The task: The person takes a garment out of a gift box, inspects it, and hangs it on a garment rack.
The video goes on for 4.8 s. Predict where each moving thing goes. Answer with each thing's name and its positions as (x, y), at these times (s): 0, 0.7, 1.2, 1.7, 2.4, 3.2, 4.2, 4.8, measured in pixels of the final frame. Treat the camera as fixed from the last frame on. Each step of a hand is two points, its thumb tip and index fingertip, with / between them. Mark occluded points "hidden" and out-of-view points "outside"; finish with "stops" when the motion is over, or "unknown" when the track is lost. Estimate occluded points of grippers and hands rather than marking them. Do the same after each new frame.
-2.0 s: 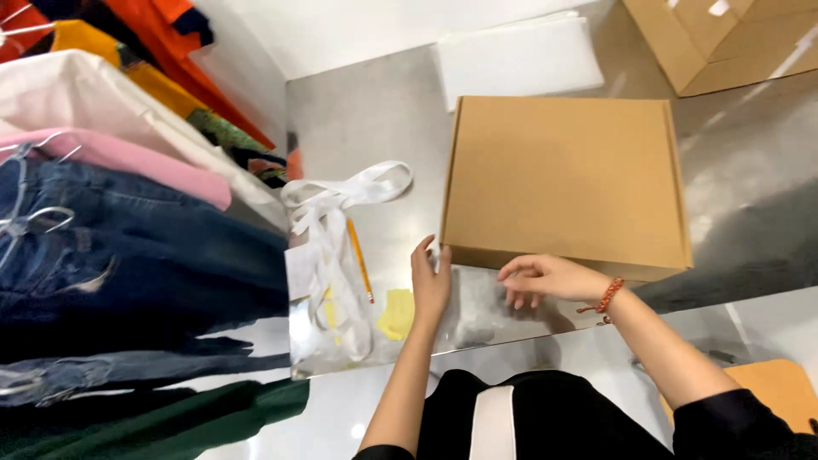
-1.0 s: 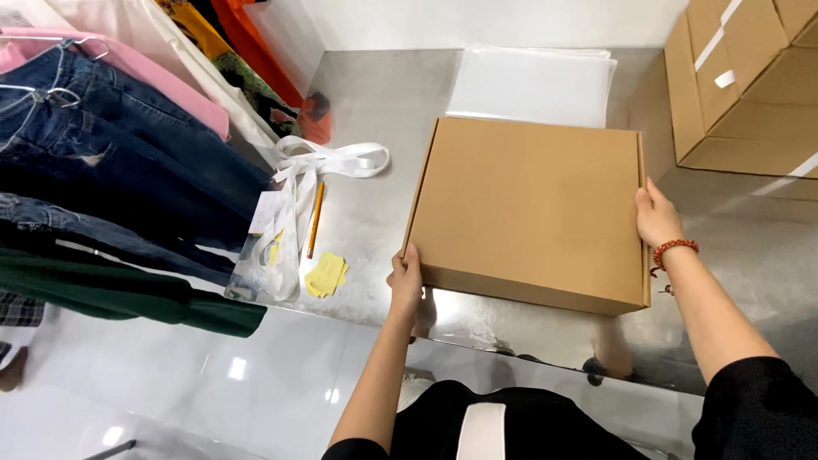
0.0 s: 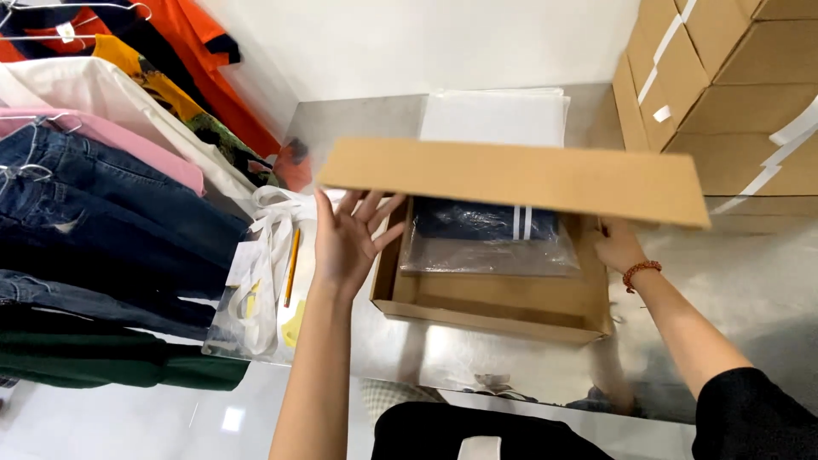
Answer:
brown cardboard gift box: (496, 249) (509, 184) (513, 182) (507, 174) (497, 176) stops
clear plastic bag: (488, 245) (488, 245) (506, 239) (505, 225) (504, 192) (510, 205) (513, 208) (529, 218)
navy shorts with white stripes: (486, 221) (486, 221) (486, 221) (486, 221) (495, 197) (492, 211) (524, 220) (508, 221)
left hand: (318, 189)/(373, 177) (426, 136)/(433, 128) (458, 285)/(444, 222) (425, 257)/(446, 212) (420, 189)/(381, 156) (388, 154)/(394, 144) (557, 184)/(574, 160) (488, 186)/(464, 191)
right hand: (586, 234)/(593, 214) (587, 156)/(592, 182) (600, 118)/(609, 112) (577, 261)/(594, 247) (597, 181)/(602, 187) (665, 136)/(642, 141) (646, 171)/(635, 168) (673, 169)/(663, 162)

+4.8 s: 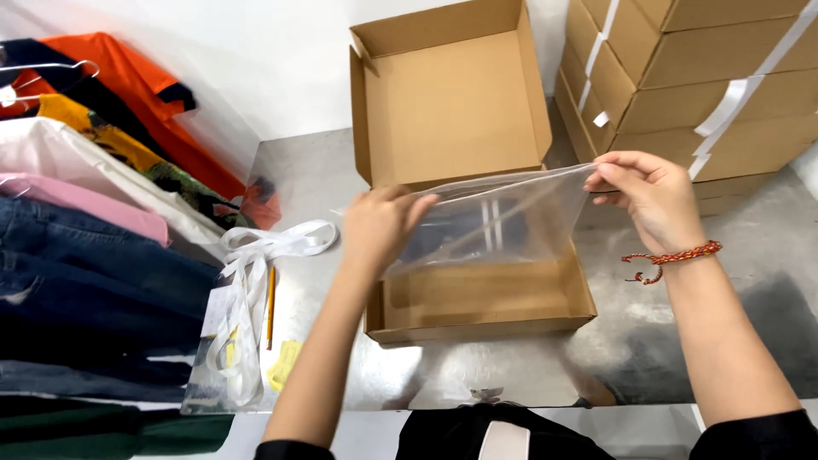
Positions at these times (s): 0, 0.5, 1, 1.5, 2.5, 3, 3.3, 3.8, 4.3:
clear plastic bag: (483, 227) (442, 246) (430, 307) (375, 319) (446, 318) (469, 317) (470, 295) (453, 280) (326, 266)
navy shorts with white stripes: (463, 233) (440, 228) (440, 228) (440, 228) (446, 232) (454, 234) (459, 206) (462, 201) (470, 278)
left hand: (434, 201)/(413, 208) (377, 225)/(379, 224) (389, 305)/(416, 258) (386, 336)/(397, 272) (390, 284)/(402, 256) (393, 265)/(394, 231) (378, 221)/(376, 208) (335, 194)/(360, 187) (226, 174)/(249, 155)
right hand: (609, 168)/(600, 162) (503, 223)/(508, 209) (501, 330)/(507, 322) (482, 363)/(483, 342) (457, 225)/(454, 231) (459, 230)/(462, 241) (470, 213)/(463, 211) (477, 206)/(461, 205) (484, 264)/(476, 252)

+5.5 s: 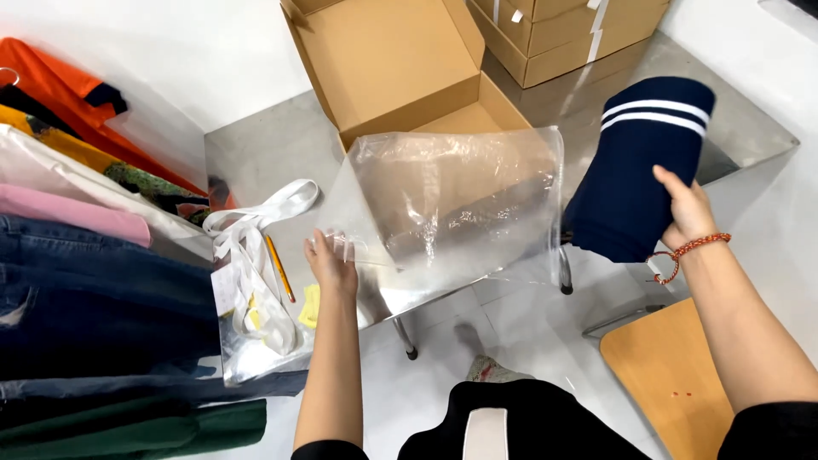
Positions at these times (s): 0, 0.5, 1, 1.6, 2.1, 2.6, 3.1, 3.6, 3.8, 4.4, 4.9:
clear plastic bag: (454, 207) (565, 323) stops
navy shorts with white stripes: (639, 170) (574, 211) (480, 291) (433, 296) (439, 314) (440, 381) (430, 376) (453, 397) (446, 427) (460, 435) (460, 402)
left hand: (313, 233)/(309, 234) (373, 264)/(359, 258) (446, 306)/(455, 288) (427, 433)/(414, 388) (451, 399)/(388, 381) (388, 437)/(392, 408) outside (428, 438)/(396, 415) (407, 449)/(388, 426) (405, 445)/(417, 414) (471, 449)/(442, 433)
right hand: (655, 170)/(651, 164) (617, 209)/(589, 202) (500, 272)/(472, 261) (446, 293)/(416, 279) (451, 248)/(414, 261) (471, 310)/(417, 258) (439, 291)/(417, 271) (438, 272)/(425, 296) (460, 295)/(427, 302) (480, 355)/(433, 327) (436, 302)/(422, 306)

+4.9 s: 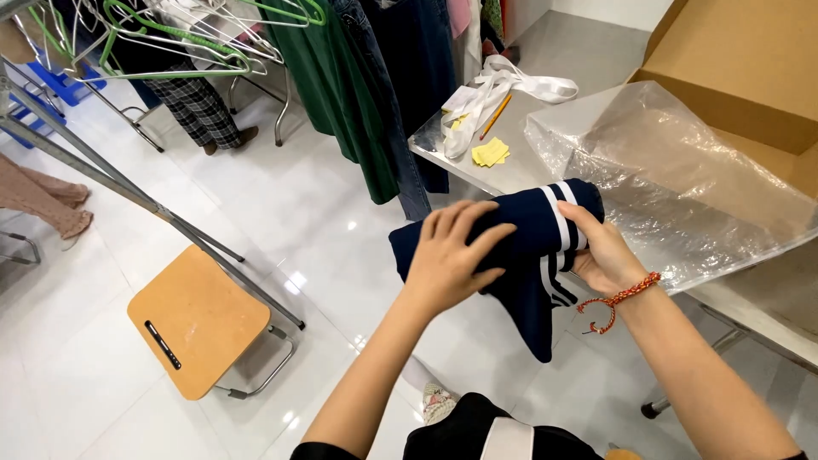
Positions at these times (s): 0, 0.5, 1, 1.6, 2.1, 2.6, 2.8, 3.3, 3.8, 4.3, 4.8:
navy shorts with white stripes: (514, 249) (512, 257) (501, 280) (510, 260) (504, 282) (501, 290) (492, 295) (459, 251) (356, 162) (305, 134) (272, 125)
left hand: (493, 263)/(502, 221) (468, 229)/(468, 225) (463, 246)/(480, 253) (473, 260)/(483, 222) (470, 233)/(483, 234) (466, 235)/(472, 232) (437, 228)/(453, 234) (429, 292)/(416, 260) (275, 177)/(273, 177) (230, 146)/(230, 148) (198, 126)/(195, 126)
right hand: (567, 206)/(551, 209) (551, 250)/(552, 205) (553, 230)/(555, 203) (549, 204)/(545, 194) (535, 251)/(568, 157) (527, 202)/(530, 199) (520, 197)/(522, 199) (472, 159)/(471, 161) (405, 48)/(411, 55) (363, 45)/(366, 50) (331, 33)/(330, 46)

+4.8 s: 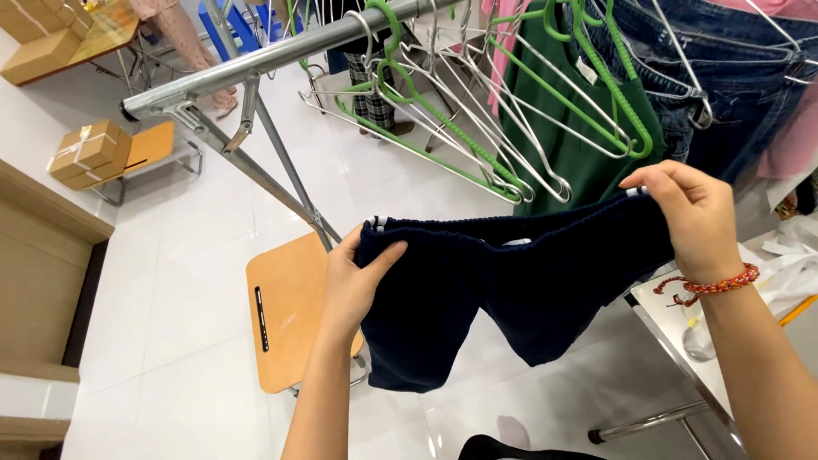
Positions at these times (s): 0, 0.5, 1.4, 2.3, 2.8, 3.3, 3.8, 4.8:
navy shorts with white stripes: (498, 281) (463, 271) (433, 265) (489, 254) (499, 247) (444, 282) (406, 268) (477, 302)
green plastic hanger: (582, 89) (582, 89) (582, 89) (582, 89) (582, 89) (582, 89) (562, 87) (640, 111)
left hand: (404, 247)/(399, 240) (372, 214)/(362, 203) (341, 205)/(337, 196) (349, 200)/(360, 211) (352, 201)/(365, 199) (370, 218)/(373, 206) (367, 225)/(370, 213) (462, 253)/(456, 236)
right hand: (650, 177)/(630, 187) (575, 251)/(560, 225) (530, 293)/(506, 284) (613, 182)/(601, 175) (620, 176)/(597, 170) (633, 108)/(604, 106) (558, 36)/(568, 5) (724, 72)/(705, 76)

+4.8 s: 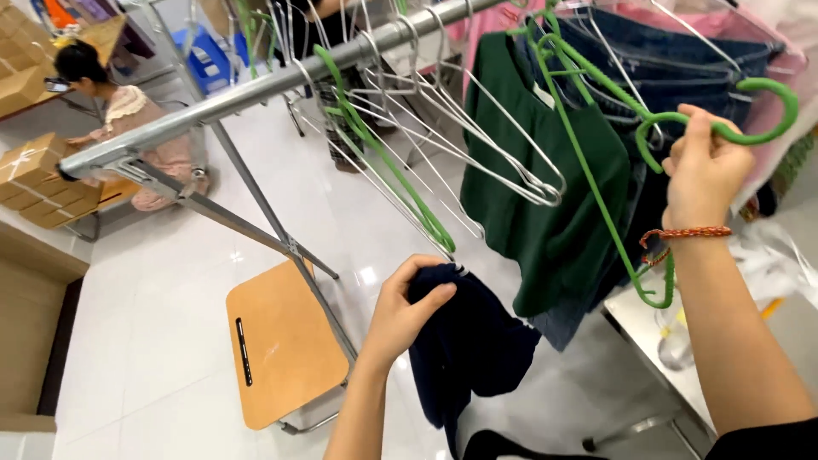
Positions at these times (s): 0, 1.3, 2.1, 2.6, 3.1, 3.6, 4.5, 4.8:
navy shorts with white stripes: (467, 339) (469, 371) (431, 352) (429, 356) (460, 367) (449, 371) (434, 377) (435, 376)
green plastic hanger: (620, 147) (612, 275) (496, 292) (504, 310) (504, 328) (473, 335) (472, 345) (457, 361)
left hand: (451, 289)/(445, 271) (453, 307)/(448, 290) (388, 295)/(392, 278) (370, 313)/(377, 298) (347, 319)/(351, 305) (334, 337)/(338, 326) (292, 321)/(299, 307) (340, 324)/(344, 312)
right hand: (697, 115)/(680, 117) (676, 239)/(665, 270) (557, 281)/(549, 293) (571, 280)/(567, 294) (567, 292)/(565, 301) (523, 290)/(527, 302) (534, 320)/(521, 313) (483, 338)/(475, 331)

